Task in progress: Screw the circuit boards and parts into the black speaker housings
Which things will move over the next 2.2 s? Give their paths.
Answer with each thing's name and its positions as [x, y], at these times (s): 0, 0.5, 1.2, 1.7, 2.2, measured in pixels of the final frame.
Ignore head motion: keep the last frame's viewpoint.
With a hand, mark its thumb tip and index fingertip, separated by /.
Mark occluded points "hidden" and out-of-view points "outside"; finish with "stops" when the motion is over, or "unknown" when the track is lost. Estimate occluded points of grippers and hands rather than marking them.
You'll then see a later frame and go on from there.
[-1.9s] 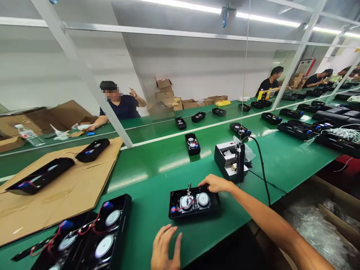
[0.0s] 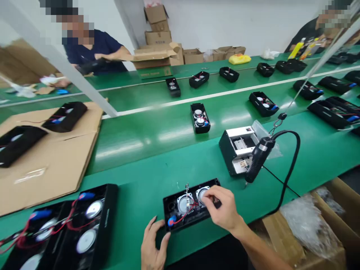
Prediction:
black speaker housing: [191, 204] [193, 202] [194, 200] [194, 194] [192, 188]
small green wired circuit board: [187, 193] [199, 197] [189, 215] hidden hidden
left hand: [165, 230]/[163, 223] [177, 207]/[186, 208] [186, 220]/[191, 208] [190, 216]/[191, 205] [188, 205]/[179, 201]
right hand: [203, 196]/[204, 201] [197, 197]/[195, 204] [200, 215]/[193, 220] [195, 211]/[187, 208] [190, 203]/[182, 193]

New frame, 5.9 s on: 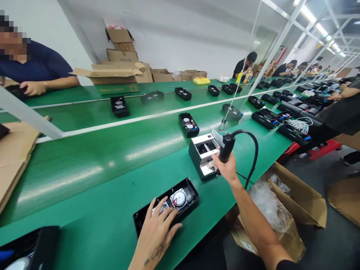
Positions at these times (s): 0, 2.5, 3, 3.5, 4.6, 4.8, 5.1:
black speaker housing: [168, 208] hidden [138, 135] stops
black speaker housing: [31, 251] [31, 251] outside [115, 243] [163, 220] stops
black electric screwdriver: [226, 150] [214, 166] stops
small green wired circuit board: hidden hidden hidden hidden [169, 234] [167, 221] [160, 234]

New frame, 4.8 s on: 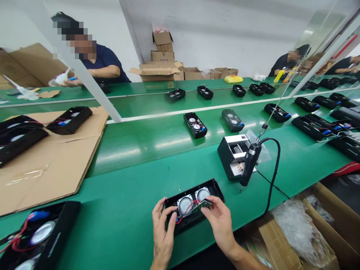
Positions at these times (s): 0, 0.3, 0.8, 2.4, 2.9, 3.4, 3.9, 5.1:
black speaker housing: [192, 204] [193, 204] [193, 202] [199, 198] [195, 194] [195, 193] [195, 203] [202, 198]
black electric screwdriver: [250, 165] [250, 165] [250, 165] [250, 165] [250, 165] [250, 165] [250, 165] [261, 158]
small green wired circuit board: [200, 205] [191, 214] [190, 210] hidden hidden hidden [197, 207] [208, 201]
left hand: [170, 213]/[175, 209] [181, 220]/[178, 211] [178, 214]/[187, 210] unknown
right hand: [200, 205]/[197, 199] [193, 213]/[189, 215] [197, 207]/[190, 209] [196, 213]/[189, 209] [191, 207]/[186, 201] [190, 207]/[184, 198] [202, 207]/[196, 199] [243, 160]/[248, 157]

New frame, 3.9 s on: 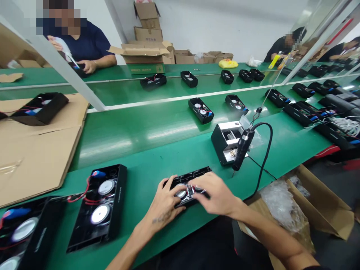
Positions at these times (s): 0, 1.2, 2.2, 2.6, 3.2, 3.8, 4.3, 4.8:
black speaker housing: [188, 189] [194, 184] stops
black electric screwdriver: [243, 149] [251, 143] [240, 171] [289, 124] [265, 138] [253, 166] [235, 169] [229, 185]
small green wired circuit board: [190, 193] [200, 187] stops
left hand: [184, 206]/[183, 203] [192, 198]/[189, 198] [192, 199]/[191, 197] [192, 198]/[188, 197] [192, 198]/[188, 197] [192, 198]/[190, 197] stops
right hand: [194, 192]/[188, 186] [235, 146]/[240, 143] [216, 174]/[222, 164] [286, 109]/[284, 119] [246, 133]/[252, 135] [231, 167]/[238, 160] [215, 170]/[220, 164] [204, 183]/[211, 179]

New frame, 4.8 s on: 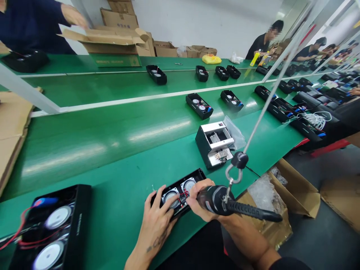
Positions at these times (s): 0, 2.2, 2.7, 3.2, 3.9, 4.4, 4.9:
black electric screwdriver: [213, 199] [199, 201] [201, 203] [199, 191] [263, 144] [267, 129] [233, 150]
left hand: [178, 214]/[177, 210] [179, 205]/[184, 198] [180, 206]/[182, 201] [181, 207]/[181, 204] [183, 208]/[176, 211] [181, 207]/[174, 211] [180, 206]/[175, 211]
right hand: [185, 201]/[193, 194] [169, 213]/[177, 199] [168, 214]/[177, 201] [172, 204]/[181, 192] [264, 133]/[260, 136] [244, 126]/[253, 124] [218, 153]/[225, 151]

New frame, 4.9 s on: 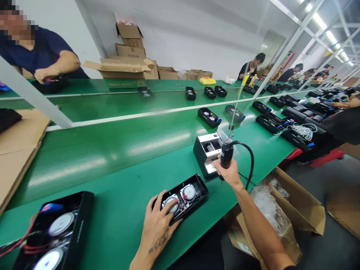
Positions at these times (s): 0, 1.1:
black electric screwdriver: [226, 157] [220, 183]
right hand: [213, 160]/[219, 158] [198, 191]/[203, 181]

